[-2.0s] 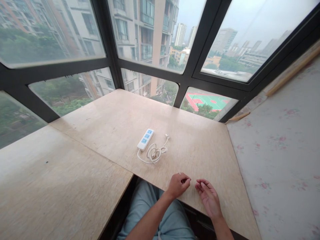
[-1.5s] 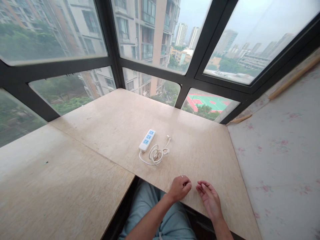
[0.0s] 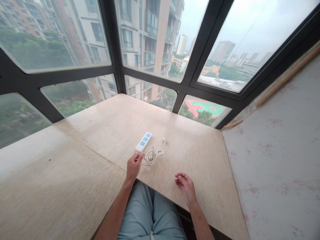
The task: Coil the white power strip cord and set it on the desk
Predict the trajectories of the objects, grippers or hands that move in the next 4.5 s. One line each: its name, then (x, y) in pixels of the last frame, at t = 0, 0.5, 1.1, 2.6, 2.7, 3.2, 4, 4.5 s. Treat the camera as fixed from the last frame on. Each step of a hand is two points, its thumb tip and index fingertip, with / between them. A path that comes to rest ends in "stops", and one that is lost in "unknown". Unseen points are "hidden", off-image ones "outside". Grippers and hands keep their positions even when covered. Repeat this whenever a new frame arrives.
white power strip with cord: (143, 142) (147, 137) (146, 138) (144, 141) (144, 142) (144, 142) (147, 145) (151, 150)
left hand: (143, 154)/(144, 156) (154, 149)/(154, 149) (153, 155)/(151, 153) (159, 152)/(159, 151) (158, 155)/(159, 151) (159, 156)/(159, 153) (153, 170)/(154, 164) (158, 175)/(159, 170)
right hand: (179, 176)/(178, 175) (180, 178)/(179, 178) (182, 178)/(181, 178) (180, 175)/(179, 174) (178, 170)/(177, 169) (160, 156)/(158, 155) (181, 155)/(180, 152) (192, 177)/(192, 175)

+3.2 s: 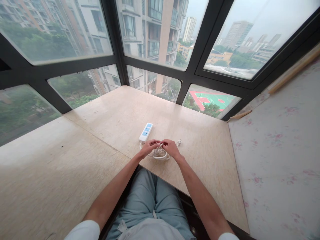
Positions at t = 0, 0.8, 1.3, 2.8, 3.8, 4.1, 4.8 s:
white power strip with cord: (146, 132) (150, 134) (155, 139) (157, 140) stops
left hand: (160, 144)/(161, 142) (155, 158)/(156, 152) (160, 162)/(161, 158) (183, 165)/(190, 162) (185, 160)/(186, 160) (185, 159)/(186, 159) (187, 156)/(187, 156)
right hand: (162, 145)/(159, 144) (183, 144)/(181, 141) (193, 164)/(193, 163) (212, 162)/(211, 159) (207, 154)/(204, 154) (206, 154)/(204, 154) (203, 156)/(202, 155)

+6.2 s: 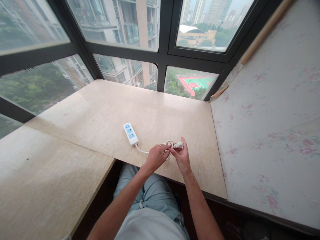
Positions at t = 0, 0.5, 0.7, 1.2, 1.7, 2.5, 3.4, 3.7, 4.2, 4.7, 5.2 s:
white power strip with cord: (130, 134) (130, 134) (130, 134) (129, 133) (129, 134) (128, 133) (125, 133) stops
left hand: (170, 150)/(172, 148) (168, 151)/(171, 150) (167, 151)/(170, 151) (166, 150)/(169, 152) (166, 149)/(170, 146) (164, 144)/(166, 148) (157, 144)/(156, 150) (156, 143)/(155, 150) (157, 145)/(157, 151) (160, 149)/(159, 155) (159, 151)/(157, 157)
right hand: (172, 149)/(182, 137) (171, 148)/(187, 138) (170, 148)/(185, 139) (170, 148)/(177, 142) (170, 146)/(173, 140) (166, 145)/(168, 138) (161, 144)/(160, 139) (160, 144)/(162, 140) (159, 145)/(160, 138) (163, 145)/(163, 141) (165, 143)/(164, 144)

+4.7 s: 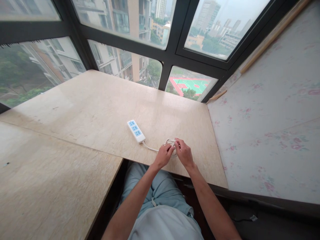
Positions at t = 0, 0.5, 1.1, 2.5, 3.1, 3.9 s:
left hand: (174, 147)/(172, 153) (172, 149)/(170, 154) (169, 148)/(168, 154) (170, 150)/(170, 147) (166, 153)/(167, 146) (170, 147)/(167, 149)
right hand: (176, 143)/(174, 140) (177, 141)/(174, 142) (174, 139)/(173, 141) (177, 148)/(177, 140) (187, 149)/(183, 147) (188, 150)/(186, 147)

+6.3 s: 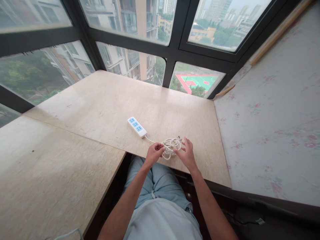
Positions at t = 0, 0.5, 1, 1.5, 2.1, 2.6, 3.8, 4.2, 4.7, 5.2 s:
white power strip with cord: (137, 127) (137, 127) (140, 130) (140, 130) (141, 130) stops
left hand: (166, 148)/(164, 147) (167, 150)/(167, 147) (161, 157)/(163, 151) (163, 158)/(162, 155) (173, 147)/(171, 150) (168, 150)/(169, 152) (162, 144)/(163, 148) (175, 148)/(171, 147) (178, 154)/(174, 152) (176, 155)/(174, 156)
right hand: (175, 149)/(183, 137) (171, 149)/(171, 148) (178, 143)/(176, 143) (175, 145)/(174, 142) (176, 145)/(174, 143) (178, 142)/(175, 140) (175, 141)/(173, 140) stops

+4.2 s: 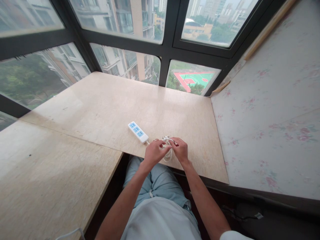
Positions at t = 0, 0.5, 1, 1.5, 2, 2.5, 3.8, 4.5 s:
left hand: (171, 146)/(167, 145) (174, 152)/(170, 150) (172, 153)/(171, 155) (168, 153)/(168, 154) (157, 155)/(157, 155) (144, 146)/(142, 146) (145, 147)/(144, 147) (148, 148)/(149, 153)
right hand: (170, 141)/(169, 139) (171, 141)/(169, 140) (171, 141)/(170, 140) (172, 139)/(170, 138) (172, 138)/(171, 138) (174, 137)/(173, 140) (183, 138)/(180, 136) (170, 136)/(169, 138)

